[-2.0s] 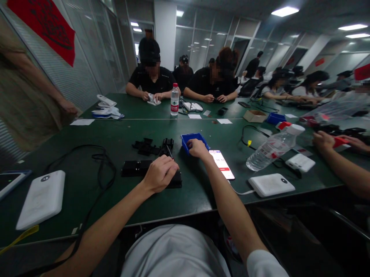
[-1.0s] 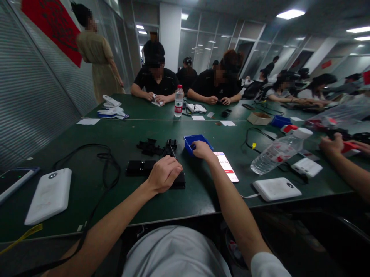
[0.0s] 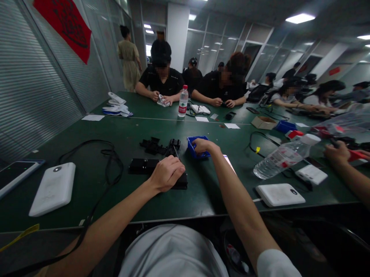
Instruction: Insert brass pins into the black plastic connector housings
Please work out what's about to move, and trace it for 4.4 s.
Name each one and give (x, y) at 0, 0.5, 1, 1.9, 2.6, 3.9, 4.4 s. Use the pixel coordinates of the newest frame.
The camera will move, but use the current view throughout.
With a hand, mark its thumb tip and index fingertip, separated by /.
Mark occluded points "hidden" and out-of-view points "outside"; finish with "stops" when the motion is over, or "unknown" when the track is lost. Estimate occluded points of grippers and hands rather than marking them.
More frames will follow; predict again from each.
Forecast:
left hand: (184, 167)/(184, 173) (184, 167)/(184, 173) (184, 167)/(184, 174) (184, 166)/(183, 166) (182, 167)/(181, 170) (184, 183)/(187, 173) (182, 183)/(187, 173)
right hand: (196, 155)/(190, 151) (197, 155)/(191, 152) (197, 155)/(193, 153) (187, 166)/(183, 157) (187, 169)/(179, 157) (192, 177)/(186, 165) (193, 183)/(189, 168)

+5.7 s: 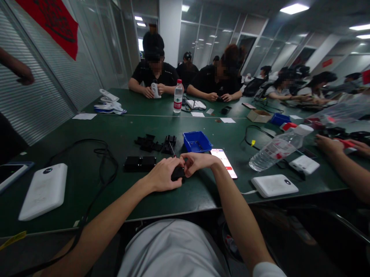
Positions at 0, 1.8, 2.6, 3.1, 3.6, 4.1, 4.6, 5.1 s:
small screwdriver with amber handle: (173, 153) (173, 153) (173, 153) (174, 148) (194, 129) (193, 144) (192, 153) (191, 154)
right hand: (187, 179)/(183, 165) (184, 174)/(188, 165) (181, 162)/(178, 159) (179, 156)/(178, 152) (196, 122)/(201, 116) (192, 142)/(183, 139) (190, 149)/(180, 152) (190, 150)/(181, 152)

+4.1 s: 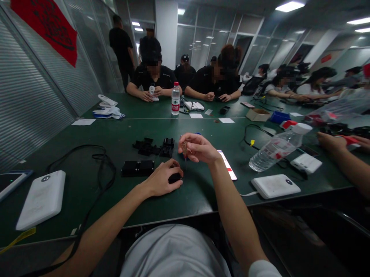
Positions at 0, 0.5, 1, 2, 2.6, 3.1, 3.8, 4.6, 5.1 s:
small screwdriver with amber handle: (185, 149) (184, 158) (183, 158) (183, 157) (182, 156) stops
left hand: (181, 181)/(183, 178) (181, 182)/(182, 179) (181, 180)/(183, 177) (176, 182)/(184, 169) (175, 177)/(180, 166) (176, 176)/(181, 166) (176, 177)/(182, 165) (176, 176)/(183, 162) (178, 177)/(183, 162)
right hand: (187, 145)/(179, 143) (186, 153)/(175, 155) (185, 153)/(176, 156) (186, 158)/(183, 152) (186, 151)/(183, 149) (184, 147)/(178, 149) (186, 157)/(184, 152) (182, 153)/(183, 150) (182, 150)/(176, 152)

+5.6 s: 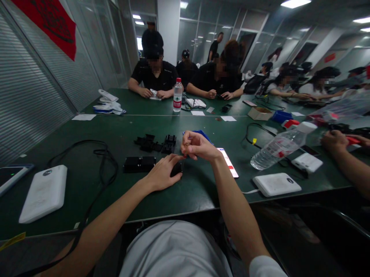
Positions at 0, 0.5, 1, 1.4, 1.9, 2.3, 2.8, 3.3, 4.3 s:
right hand: (189, 149)/(186, 143) (184, 148)/(183, 145) (183, 151)/(189, 142) (182, 155)/(183, 143) (184, 153)/(181, 144) (186, 158)/(185, 146) (183, 158)/(185, 145) (183, 159)/(186, 150) (186, 146)/(182, 149)

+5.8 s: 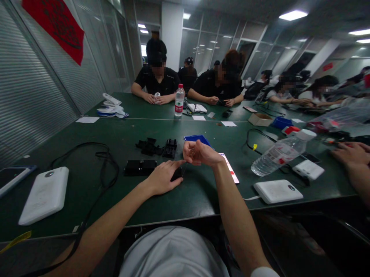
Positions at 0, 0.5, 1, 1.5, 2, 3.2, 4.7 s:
left hand: (181, 178)/(185, 163) (181, 178)/(185, 163) (180, 179)/(185, 161) (184, 170)/(187, 168) (185, 171)/(185, 171) (184, 170)/(184, 167) (176, 169)/(184, 165)
right hand: (192, 141)/(187, 153) (191, 151)/(186, 153) (191, 146)/(188, 155) (188, 145)/(179, 150) (186, 168)/(178, 154) (186, 172)/(174, 157) (187, 172)/(175, 158)

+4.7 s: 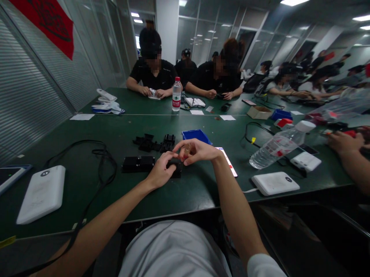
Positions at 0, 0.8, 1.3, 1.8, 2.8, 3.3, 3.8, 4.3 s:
left hand: (174, 164)/(182, 160) (183, 164)/(185, 165) (177, 174)/(183, 162) (182, 170)/(185, 166) (182, 170)/(184, 167) (178, 174)/(184, 169) (182, 166)/(185, 166) (182, 166)/(184, 166)

